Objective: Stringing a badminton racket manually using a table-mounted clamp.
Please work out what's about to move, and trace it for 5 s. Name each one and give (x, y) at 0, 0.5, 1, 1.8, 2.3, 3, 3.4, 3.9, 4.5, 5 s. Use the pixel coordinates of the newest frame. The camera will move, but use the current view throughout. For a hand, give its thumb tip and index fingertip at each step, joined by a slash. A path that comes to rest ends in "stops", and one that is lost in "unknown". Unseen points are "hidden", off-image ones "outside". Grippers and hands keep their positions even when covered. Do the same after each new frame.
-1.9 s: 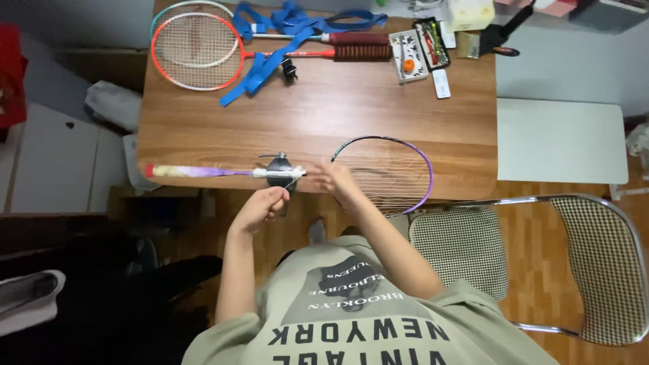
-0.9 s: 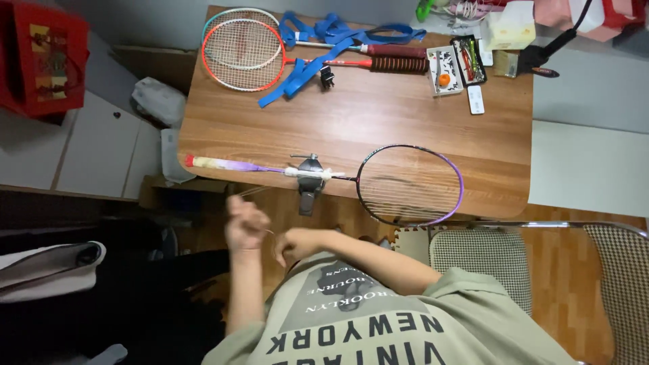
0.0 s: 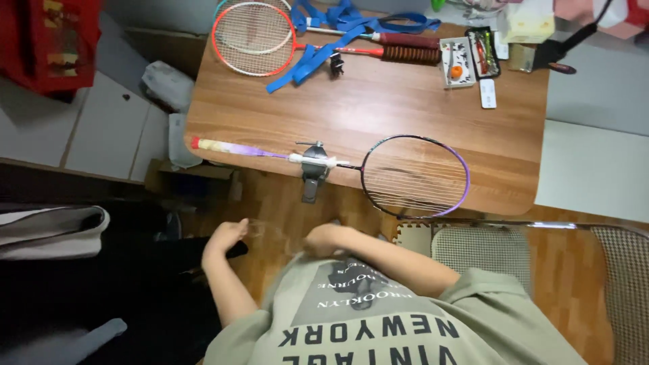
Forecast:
thin pale badminton string: (269, 229) (392, 179) (416, 180) (470, 190) (462, 188) (482, 213) (466, 214) (530, 236) (488, 232) (540, 231)
left hand: (247, 220)/(244, 236) (296, 170)/(306, 181) (375, 182)/(374, 186) (466, 183)/(472, 180) (472, 184)/(465, 191) (485, 230)/(477, 225) (471, 198)/(478, 205) (504, 244)/(506, 244) (488, 300)/(503, 315) (486, 193)/(493, 188)
right hand: (309, 257)/(311, 251) (446, 181)/(434, 187) (459, 167)/(450, 168) (494, 180)/(496, 195) (467, 183)/(453, 187) (500, 197)/(491, 194) (461, 232)/(458, 240) (598, 219)/(607, 226) (496, 211)/(475, 212) (644, 241)/(630, 239)

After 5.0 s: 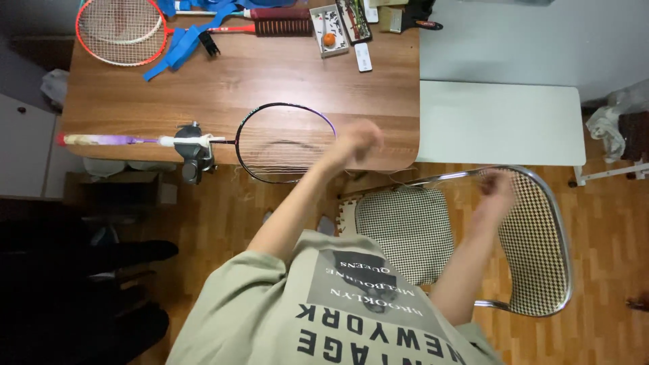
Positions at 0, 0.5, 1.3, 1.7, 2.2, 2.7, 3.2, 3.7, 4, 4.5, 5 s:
thin pale badminton string: (416, 177) (390, 169) (401, 174) (405, 182) (420, 167) (375, 164) (417, 165) (420, 174) (369, 179) (435, 172) (378, 183)
left hand: (363, 148)/(370, 143) (370, 153)/(374, 152) (384, 187)/(382, 188) (400, 205)/(415, 210) (358, 137)/(364, 134) (383, 190)/(390, 191) (409, 201)/(418, 204) (376, 158)/(392, 150) (373, 216)/(380, 220) (352, 131)/(354, 126) (397, 254)/(413, 260)
right hand: (502, 172)/(492, 173) (445, 149)/(445, 155) (471, 163)/(468, 183) (472, 175)/(455, 176) (561, 197)/(565, 212) (394, 151)/(369, 161) (466, 170)/(472, 175) (493, 181)/(465, 181) (376, 160)/(362, 159) (594, 207)/(602, 217) (382, 167)/(373, 158)

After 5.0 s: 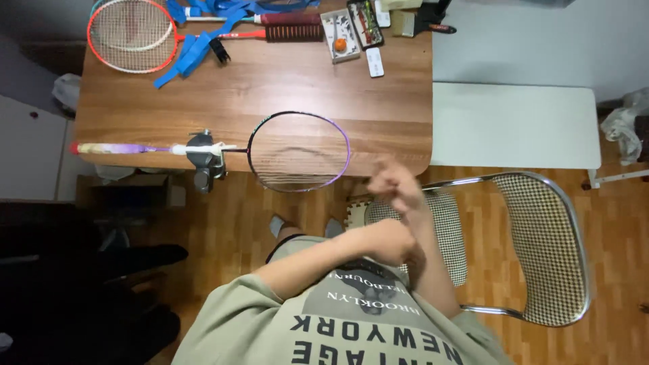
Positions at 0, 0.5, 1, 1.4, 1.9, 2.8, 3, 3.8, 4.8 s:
thin pale badminton string: (380, 188) (368, 165) (306, 153) (300, 152) (260, 142) (218, 151) (210, 146) (152, 182) (135, 203)
left hand: (401, 259)/(417, 265) (247, 133)/(249, 122) (257, 144)/(260, 138) (258, 146)/(260, 146) (257, 144)/(256, 147) (220, 128)/(231, 132) (190, 129)/(197, 133) (111, 202)/(114, 203) (57, 248)/(55, 243)
right hand: (384, 172)/(375, 163) (475, 191)/(467, 177) (375, 186)/(382, 181) (343, 183)/(353, 178) (258, 143)/(263, 136) (211, 169)/(209, 161) (227, 147)/(219, 146) (217, 142)/(210, 138) (246, 128)/(237, 123)

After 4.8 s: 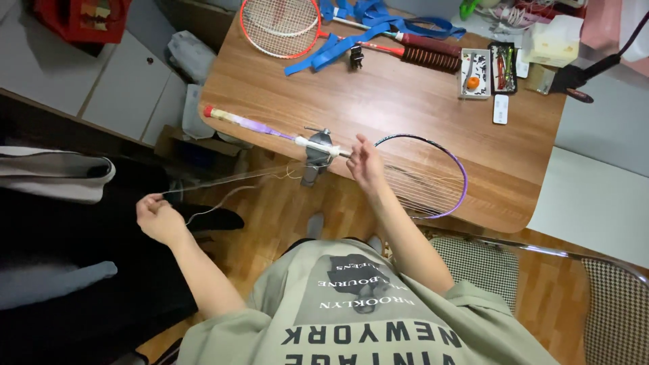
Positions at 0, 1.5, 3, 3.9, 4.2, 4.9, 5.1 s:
thin pale badminton string: (243, 180) (258, 160) (319, 184) (331, 163) (330, 168) (306, 173) (257, 165)
left hand: (160, 198)/(161, 194) (195, 167)/(184, 173) (317, 191)/(322, 192) (325, 159)/(328, 158) (338, 165)/(342, 164) (275, 153)/(266, 152) (187, 161)/(182, 169)
right hand: (364, 142)/(357, 135) (322, 175)/(316, 154) (290, 252)/(283, 250) (343, 156)/(338, 166) (330, 172)/(326, 173) (332, 157)/(326, 159) (360, 141)/(352, 135)

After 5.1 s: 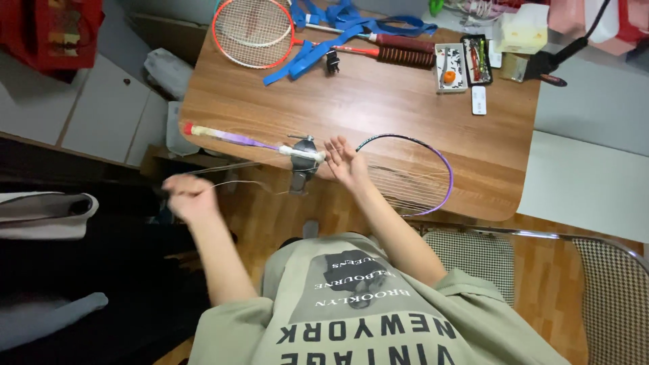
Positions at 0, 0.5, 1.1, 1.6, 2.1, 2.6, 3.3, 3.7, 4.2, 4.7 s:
thin pale badminton string: (243, 177) (323, 182) (332, 167) (331, 166) (308, 174) (306, 195) (247, 183) (374, 170) (414, 178) (458, 202)
left hand: (170, 180)/(166, 188) (316, 187)/(317, 189) (316, 144)/(314, 148) (319, 161)/(318, 165) (296, 182)/(302, 179) (296, 202)/(305, 207) (231, 160)/(231, 167) (295, 173)/(292, 168) (391, 174)/(392, 170) (470, 191)/(477, 193)
right hand: (345, 144)/(337, 138) (308, 212)/(298, 207) (335, 175)/(337, 157) (345, 151)/(339, 151) (289, 209)/(285, 206) (263, 272)/(265, 267) (392, 150)/(398, 139) (449, 178)/(454, 176) (459, 179)/(453, 175) (480, 194)/(471, 198)

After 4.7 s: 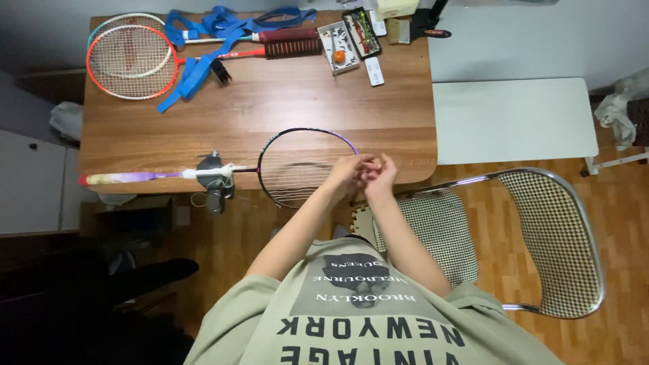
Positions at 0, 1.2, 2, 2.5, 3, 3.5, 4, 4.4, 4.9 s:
thin pale badminton string: (363, 170) (380, 172) (408, 179) (438, 185) (400, 201) (465, 178) (369, 175) (378, 171) (442, 163)
left hand: (365, 157)/(375, 157) (394, 174)/(397, 167) (393, 174)/(400, 177) (408, 195)/(410, 188) (416, 255)/(428, 268) (366, 139)/(378, 133) (387, 189)/(394, 195) (377, 186)/(368, 177) (358, 152)/(371, 150)
right hand: (384, 155)/(377, 163) (385, 158)/(369, 158) (435, 171)/(420, 176) (515, 161)/(508, 186) (409, 168)/(387, 184) (541, 199)/(553, 209) (366, 164)/(365, 165) (389, 152)/(387, 156) (575, 179)/(578, 176)

